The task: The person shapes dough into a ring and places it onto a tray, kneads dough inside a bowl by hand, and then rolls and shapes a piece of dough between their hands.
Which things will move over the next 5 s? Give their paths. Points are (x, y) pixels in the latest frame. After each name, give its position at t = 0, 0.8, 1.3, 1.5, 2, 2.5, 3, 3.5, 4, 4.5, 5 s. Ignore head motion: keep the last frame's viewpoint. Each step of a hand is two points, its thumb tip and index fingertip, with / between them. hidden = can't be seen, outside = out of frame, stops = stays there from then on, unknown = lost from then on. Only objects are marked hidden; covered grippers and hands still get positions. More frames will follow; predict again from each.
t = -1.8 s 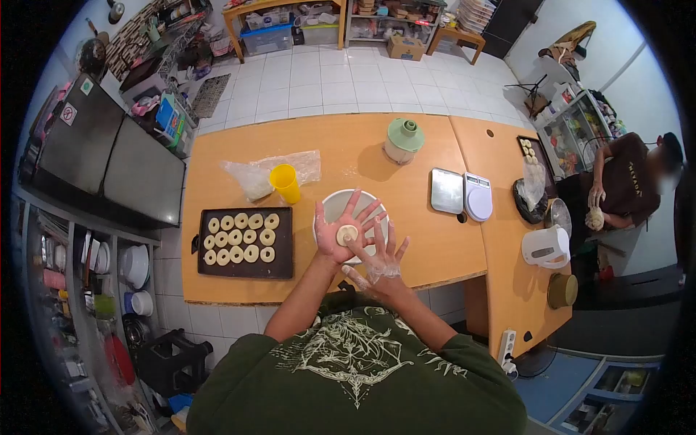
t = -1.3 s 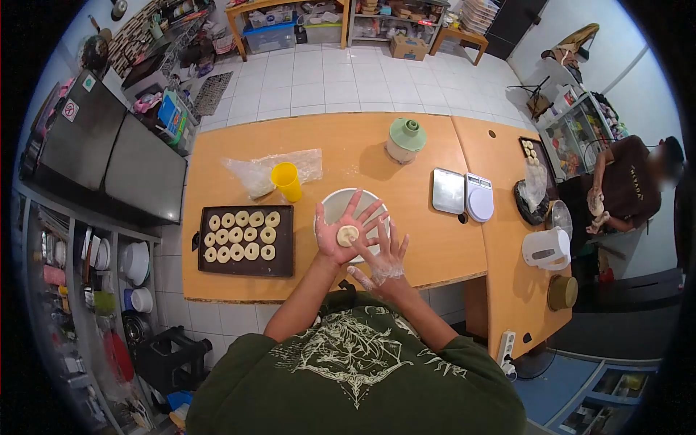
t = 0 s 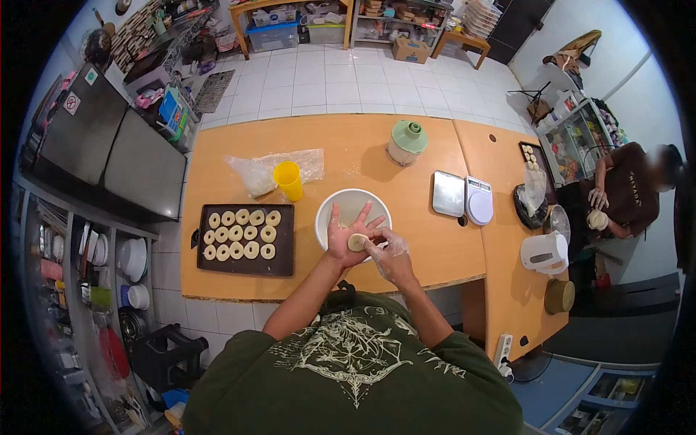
right hand: (363, 240)/(369, 238) (355, 255)/(364, 225) (351, 256)/(361, 226) (349, 257)/(358, 226) (347, 254)/(353, 226) (345, 258)/(350, 231) (357, 257)/(359, 235) (360, 254)/(364, 230) (352, 253)/(363, 224) (350, 257)/(360, 227) (347, 269)/(352, 239)

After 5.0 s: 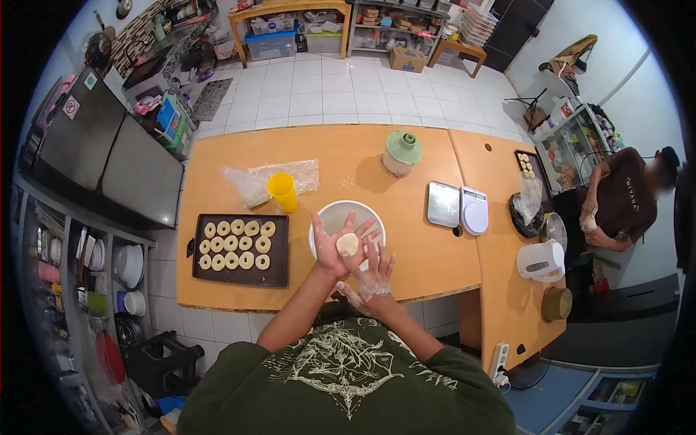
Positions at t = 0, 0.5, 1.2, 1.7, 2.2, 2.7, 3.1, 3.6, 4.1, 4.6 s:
left hand: (312, 214)/(356, 210) (309, 211)/(360, 203) (316, 209)/(366, 208) stops
right hand: (339, 282)/(344, 252) (349, 276)/(356, 245) (353, 263)/(359, 235) (350, 262)/(356, 238) (343, 273)/(345, 248) (348, 276)/(355, 249) (350, 269)/(360, 240) (347, 272)/(355, 245) (338, 279)/(343, 251) (348, 273)/(356, 246)

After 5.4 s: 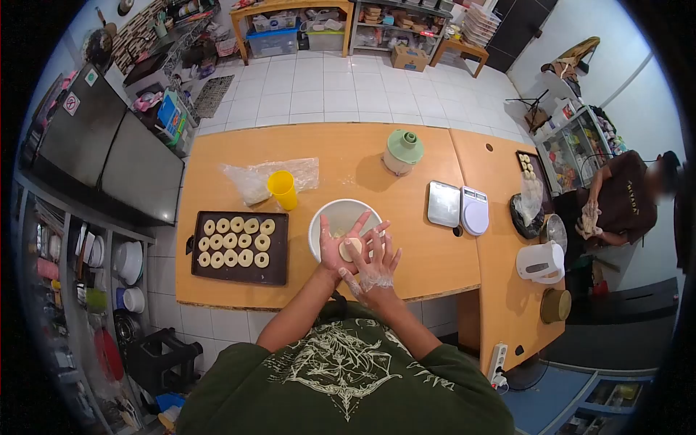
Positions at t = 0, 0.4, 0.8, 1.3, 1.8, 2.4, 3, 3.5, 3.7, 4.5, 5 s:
left hand: (322, 212)/(372, 209) (318, 212)/(366, 208) (314, 211)/(362, 204) (312, 207)/(361, 198) (314, 210)/(363, 204) (315, 212)/(369, 212) (313, 209)/(363, 206) (310, 208)/(363, 202) (310, 209)/(362, 202) (321, 212)/(366, 213) (330, 213)/(367, 220)
right hand: (342, 270)/(351, 242) (340, 271)/(346, 243) (342, 277)/(346, 250) (352, 265)/(353, 244) (357, 260)/(360, 240) (349, 263)/(354, 239) (340, 272)/(344, 246) (351, 270)/(353, 249) (355, 266)/(358, 244) (354, 258)/(359, 236) (356, 257)/(359, 251)

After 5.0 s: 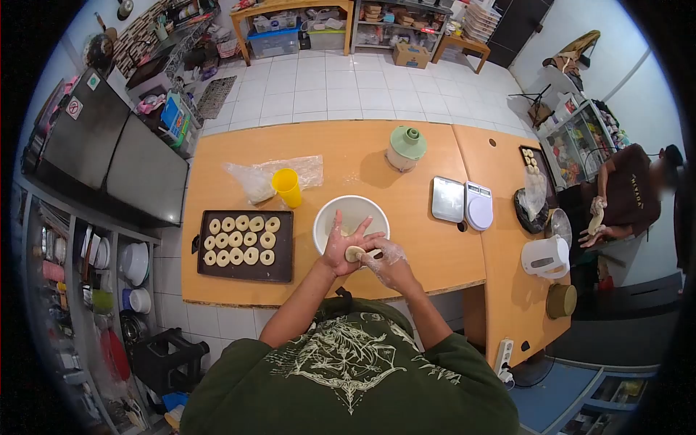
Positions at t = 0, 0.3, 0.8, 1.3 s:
small round piece of dough: (355, 253) (354, 251) (347, 241) (348, 243)
left hand: (334, 209)/(371, 215) (329, 208)/(374, 215) (319, 205)/(368, 199) unknown
right hand: (361, 252)/(363, 246) (362, 249)/(362, 244) (351, 260)/(349, 247) (353, 260)/(355, 244)

